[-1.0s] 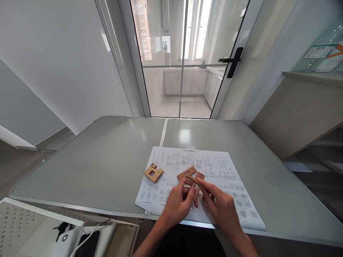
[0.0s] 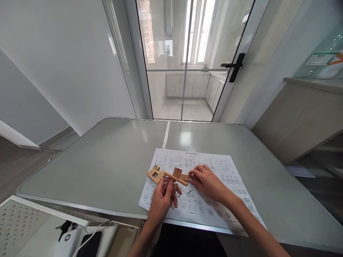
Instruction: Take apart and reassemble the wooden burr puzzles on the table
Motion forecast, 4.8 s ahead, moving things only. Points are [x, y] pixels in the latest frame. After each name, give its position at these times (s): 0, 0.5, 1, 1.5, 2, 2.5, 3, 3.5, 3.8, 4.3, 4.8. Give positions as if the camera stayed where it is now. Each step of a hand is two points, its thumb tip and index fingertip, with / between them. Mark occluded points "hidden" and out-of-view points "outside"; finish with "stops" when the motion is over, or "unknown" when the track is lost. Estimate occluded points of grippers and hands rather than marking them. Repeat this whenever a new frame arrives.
dark wooden slotted puzzle slat: [176, 178] [173, 179] [170, 177] [169, 177] [170, 179] [166, 178] [170, 179] [173, 180] [173, 181] [175, 182] [179, 186]
dark wooden puzzle slat: [176, 178] [172, 178] [170, 179] [169, 180] [169, 180] [166, 179] [167, 179] [171, 181] [170, 181] [173, 183] [177, 186]
dark wooden notched puzzle slat: [187, 178] [201, 176] [209, 180] [205, 177] [182, 180] [174, 181] [171, 182] [171, 180] [168, 180] [173, 184] [177, 187]
left hand: [174, 180]/[174, 185] [170, 179]/[171, 184] [167, 179]/[170, 184] [166, 179]/[169, 184] [166, 179]/[170, 183] [165, 178]/[169, 185] [166, 181]/[170, 186] [169, 182]/[172, 193] [168, 182]/[171, 195] [171, 185]/[172, 196] [175, 188]/[175, 199]
right hand: [193, 179]/[189, 177] [200, 177]/[199, 181] [203, 177]/[205, 184] [203, 176]/[197, 173] [186, 179]/[181, 177] [182, 177]/[176, 174] [179, 179]/[173, 178] [181, 179]/[178, 182] [180, 181]/[177, 183] [184, 184]/[178, 188] [187, 187]/[182, 193]

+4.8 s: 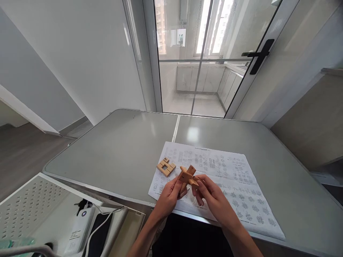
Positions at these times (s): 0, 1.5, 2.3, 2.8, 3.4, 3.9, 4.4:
dark wooden slotted puzzle slat: [189, 178] [191, 181] [220, 165] [246, 154] [245, 151] stops
dark wooden puzzle slat: [188, 178] [189, 181] [221, 165] [246, 154] [245, 151] stops
dark wooden notched puzzle slat: [188, 179] [187, 179] [224, 164] [247, 153] [245, 151] stops
light wooden notched puzzle block: [163, 170] [163, 170] [163, 170] [163, 170] [163, 170] [166, 167] [177, 169]
light wooden notched puzzle block: [169, 163] [169, 163] [169, 163] [169, 163] [169, 163] [171, 162] [180, 164]
light wooden notched puzzle block: [167, 166] [167, 166] [167, 166] [167, 166] [167, 166] [168, 164] [177, 166]
left hand: [185, 179]/[184, 191] [185, 180]/[190, 186] [175, 168]/[178, 180] [180, 171]/[179, 182] [180, 173]/[177, 183] [175, 169]/[163, 156] [185, 171]/[175, 155]
right hand: [198, 180]/[191, 185] [196, 180]/[194, 183] [229, 169]/[223, 173] [245, 156]/[251, 159] [227, 185]/[227, 182] [227, 188]/[224, 186] [229, 187]/[224, 186]

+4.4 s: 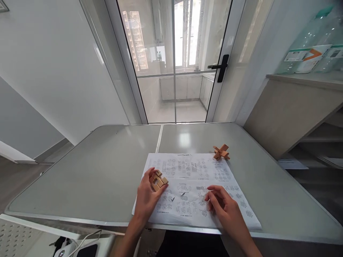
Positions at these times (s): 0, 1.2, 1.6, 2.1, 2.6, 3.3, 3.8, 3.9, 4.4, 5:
light wooden notched puzzle block: [155, 183] [176, 195] [174, 195] [175, 195] [177, 197] [180, 207] stops
light wooden notched puzzle block: [162, 177] [197, 200] [197, 201] [198, 194] [179, 201] stops
light wooden notched puzzle block: [159, 180] [191, 200] stops
left hand: [167, 184]/[157, 168] [183, 207]/[175, 184] [181, 206]/[172, 183] [182, 208]/[174, 183] [183, 211]/[177, 186] [185, 224]/[181, 195] [186, 226]/[180, 196] [186, 225]/[179, 195] [186, 223]/[180, 196] [185, 222]/[181, 196]
right hand: [208, 192]/[206, 192] [203, 197]/[202, 201] [195, 212]/[196, 207] [200, 201]/[197, 194] [185, 198]/[182, 195] [185, 199]/[184, 197] stops

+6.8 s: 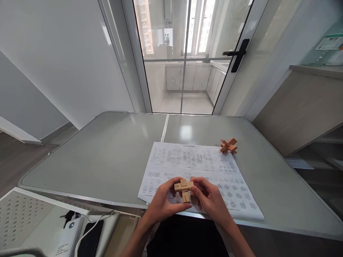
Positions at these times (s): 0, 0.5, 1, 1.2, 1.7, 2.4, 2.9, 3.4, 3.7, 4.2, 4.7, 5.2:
light wooden notched puzzle block: [185, 191] [186, 192] [185, 192] [186, 192] [181, 184] [181, 187] [183, 191] [185, 193] [186, 192] [186, 198] [214, 174] [233, 161]
light wooden notched puzzle block: [184, 186] [185, 187] [184, 187] [185, 186] [180, 179] [180, 182] [181, 185] [183, 188] [184, 190] [184, 192] [213, 172] [233, 161]
light wooden notched puzzle block: hidden hidden hidden hidden [193, 186] [196, 187] [190, 193] [190, 191] [188, 192] [186, 195] [214, 173] [233, 161]
left hand: [191, 206]/[187, 184] [191, 207]/[188, 186] [191, 207]/[188, 185] [191, 207]/[187, 185] [190, 196]/[181, 175] [189, 200]/[181, 176] [189, 200]/[183, 178] [188, 201]/[187, 181] [189, 204]/[188, 182] [191, 208]/[188, 184] [187, 199]/[180, 170] [185, 190]/[185, 179]
right hand: [191, 185]/[189, 186] [192, 187]/[189, 186] [192, 186]/[190, 187] [192, 187]/[190, 187] [198, 186]/[197, 180] [201, 193]/[197, 188] [196, 191]/[190, 181] [189, 195]/[190, 182] [187, 196]/[186, 186] [192, 193]/[194, 204] [220, 173]/[222, 189] unknown

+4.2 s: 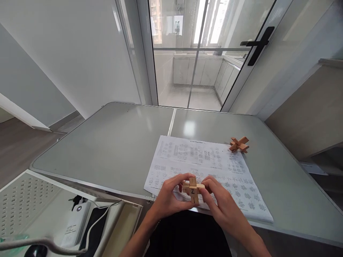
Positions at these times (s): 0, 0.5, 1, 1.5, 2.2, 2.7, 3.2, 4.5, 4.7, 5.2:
light wooden notched puzzle block: [194, 193] [224, 171] [242, 160] stops
light wooden notched puzzle block: [192, 187] [222, 169] [242, 160] stops
light wooden notched puzzle block: [194, 189] [224, 170] [242, 160] stops
left hand: [198, 202]/[195, 179] [194, 194]/[188, 165] [192, 185]/[192, 173] [192, 183]/[193, 179] [190, 182]/[192, 183] stops
right hand: [201, 188]/[202, 199] [231, 170]/[231, 186] unknown

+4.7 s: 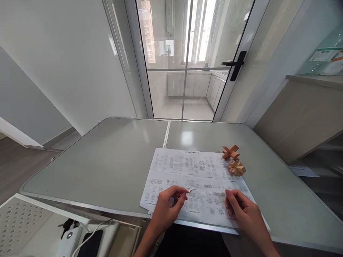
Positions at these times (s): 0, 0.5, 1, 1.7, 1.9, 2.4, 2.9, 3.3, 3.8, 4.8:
dark wooden slotted puzzle slat: [230, 153] [230, 153] [230, 153] [230, 153] [229, 153] [204, 159] [188, 198] [188, 200] [189, 198] [187, 200]
dark wooden puzzle slat: [230, 153] [230, 153] [230, 153] [230, 153] [229, 153] [204, 158] [188, 196] [189, 196] [189, 195] [186, 193]
dark wooden notched puzzle slat: [230, 153] [230, 153] [230, 153] [230, 153] [229, 153] [203, 159] [186, 199] [186, 199] [187, 198] [204, 184]
left hand: [186, 194]/[189, 195] [186, 194]/[189, 195] [187, 195]/[189, 196] [186, 195]/[189, 198] [186, 196]/[189, 198] [185, 195]/[187, 192] [199, 225]/[187, 178] [199, 225]/[190, 183] [199, 223]/[189, 180] [198, 223]/[187, 184]
right hand: [226, 192]/[228, 206] [225, 191]/[227, 206] [226, 191]/[228, 206] [235, 156]/[240, 156] [230, 152]/[233, 154] [211, 157]/[212, 160] [197, 192]/[195, 198] [196, 192]/[194, 198] [194, 191]/[194, 197] [212, 182]/[212, 185]

